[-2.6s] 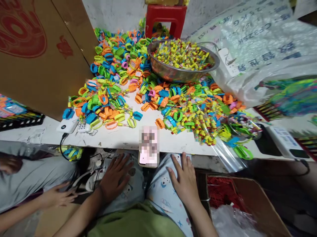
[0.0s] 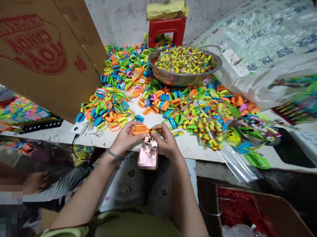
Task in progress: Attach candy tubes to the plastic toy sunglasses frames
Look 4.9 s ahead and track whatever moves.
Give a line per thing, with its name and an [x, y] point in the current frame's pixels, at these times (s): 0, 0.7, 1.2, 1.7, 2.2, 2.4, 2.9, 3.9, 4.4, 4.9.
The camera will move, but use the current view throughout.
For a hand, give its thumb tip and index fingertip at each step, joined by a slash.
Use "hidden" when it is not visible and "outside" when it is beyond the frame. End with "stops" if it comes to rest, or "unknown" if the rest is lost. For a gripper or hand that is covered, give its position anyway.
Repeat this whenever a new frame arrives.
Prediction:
orange toy sunglasses frame: [140, 130] [140, 129] [135, 130] [138, 132] [138, 132] [138, 132] [132, 134] [81, 133] hidden hidden
candy tube with yellow label: [153, 131] [152, 132] [151, 131] [151, 131] [150, 132] [150, 133] [145, 138] [87, 127] hidden hidden
left hand: [147, 134]/[141, 124] [146, 135]/[142, 122] [143, 135]/[134, 126] [146, 137]/[144, 126] [147, 136]/[142, 125] [147, 135]/[142, 126] [142, 136]/[139, 130] [77, 130]/[76, 127] [92, 115]/[86, 107] [139, 125]/[141, 118]
right hand: [152, 132]/[152, 130] [151, 133]/[152, 131] [150, 133]/[151, 131] [151, 133]/[151, 131] [151, 134]/[150, 134] [146, 136]/[147, 133] [140, 139]/[144, 137] [157, 128]/[156, 126] [163, 128]/[161, 128] [176, 137]/[174, 131]

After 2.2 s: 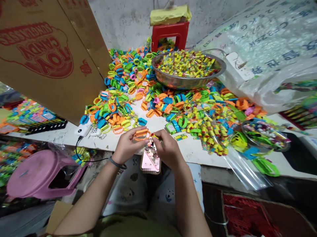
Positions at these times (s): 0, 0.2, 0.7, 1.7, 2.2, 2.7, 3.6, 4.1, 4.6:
orange toy sunglasses frame: [141, 135] [142, 135] [136, 137] [85, 135] hidden hidden hidden hidden hidden
candy tube with yellow label: [154, 136] [153, 136] [148, 141] [90, 129] hidden hidden hidden hidden hidden
orange toy sunglasses frame: [150, 113] [150, 113] [150, 113] [150, 113] [150, 113] [150, 113] [156, 128] [143, 138] [140, 141]
candy tube with yellow label: [181, 137] [181, 137] [181, 137] hidden hidden [179, 137] [170, 133] [159, 136] [157, 139]
left hand: [151, 140]/[146, 128] [151, 139]/[145, 129] [146, 140]/[143, 133] [81, 133]/[81, 129] [96, 117]/[90, 109] [142, 128]/[144, 121] [159, 131]/[158, 124] [151, 142]/[149, 132] [150, 146]/[144, 140]
right hand: [155, 137]/[154, 138] [150, 140]/[151, 137] [143, 142]/[148, 140] [161, 132]/[160, 129] [167, 132]/[165, 131] [179, 140]/[178, 135] [165, 134]/[163, 133] [157, 138]/[153, 133] [157, 141]/[162, 140]

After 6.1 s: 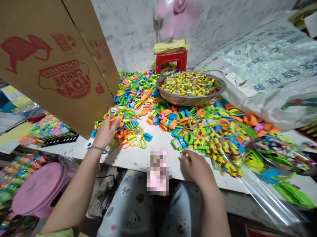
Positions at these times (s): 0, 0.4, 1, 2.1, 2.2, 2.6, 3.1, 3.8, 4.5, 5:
green toy sunglasses frame: [176, 144] [176, 144] [174, 144] [158, 140] [154, 139] [154, 147] [158, 154] [153, 159] [117, 140] [107, 113]
candy tube with yellow label: [185, 154] [182, 153] [184, 150] [160, 159] [158, 161] [169, 152] [172, 153] [164, 159] [130, 137] [114, 110]
left hand: [119, 118]/[118, 118] [144, 130]/[145, 125] [174, 146]/[171, 141] [154, 135]/[155, 132] [152, 134]/[155, 132] [156, 136]/[158, 137] [165, 157]/[164, 147] [162, 164]/[157, 153] [126, 137]/[123, 144] [112, 112]/[109, 116]
right hand: [182, 156]/[181, 152] [182, 153]/[182, 153] [182, 149]/[179, 149] [155, 161]/[153, 158] [153, 163]/[151, 160] [167, 152]/[166, 150] [169, 153]/[167, 151] [160, 162]/[161, 161] [179, 151]/[179, 147] [177, 151]/[174, 146]

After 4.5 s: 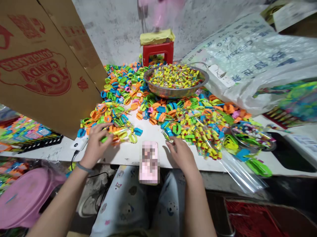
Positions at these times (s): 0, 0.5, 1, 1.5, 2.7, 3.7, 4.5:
green toy sunglasses frame: [104, 137] [92, 110] hidden hidden hidden hidden hidden
candy tube with yellow label: [117, 133] [100, 106] hidden hidden hidden hidden hidden
blue toy sunglasses frame: [169, 132] [169, 132] [169, 132] [165, 127] [146, 155] [146, 157] [144, 157]
candy tube with yellow label: hidden hidden hidden [167, 136] [145, 145] [143, 144] [145, 147]
left hand: [114, 133]/[111, 141] [99, 109]/[96, 114] [141, 123]/[142, 113] [160, 131]/[158, 128] [141, 144]/[144, 147] [141, 157]/[143, 163] [142, 153]/[144, 160]
right hand: [168, 142]/[168, 138] [166, 142]/[163, 138] [167, 141]/[168, 134] [166, 138]/[166, 134] [146, 148]/[146, 148] stops

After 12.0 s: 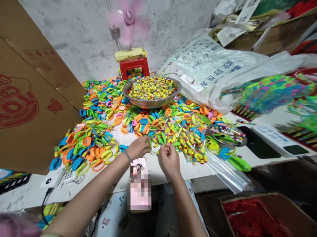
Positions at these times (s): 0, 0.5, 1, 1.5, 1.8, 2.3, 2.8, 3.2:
green toy sunglasses frame: [153, 140] [136, 155] [130, 170] [129, 173] [125, 175] [124, 179] [124, 179] [119, 178]
candy tube with yellow label: [156, 152] hidden hidden hidden hidden [138, 173] [136, 176] [131, 176]
left hand: [150, 150]/[152, 152] [124, 146]/[128, 155] [125, 165]/[121, 173] [123, 170]/[118, 176] [124, 172]/[118, 178] [127, 178]/[124, 178] [124, 176]/[120, 184] [121, 176]/[119, 183]
right hand: [162, 146]/[163, 148] [148, 149]/[145, 151] [136, 161]/[141, 167] [137, 163]/[142, 169] [131, 170]/[137, 172] [125, 176]/[130, 179] [127, 179]/[129, 182] [122, 178]/[125, 182]

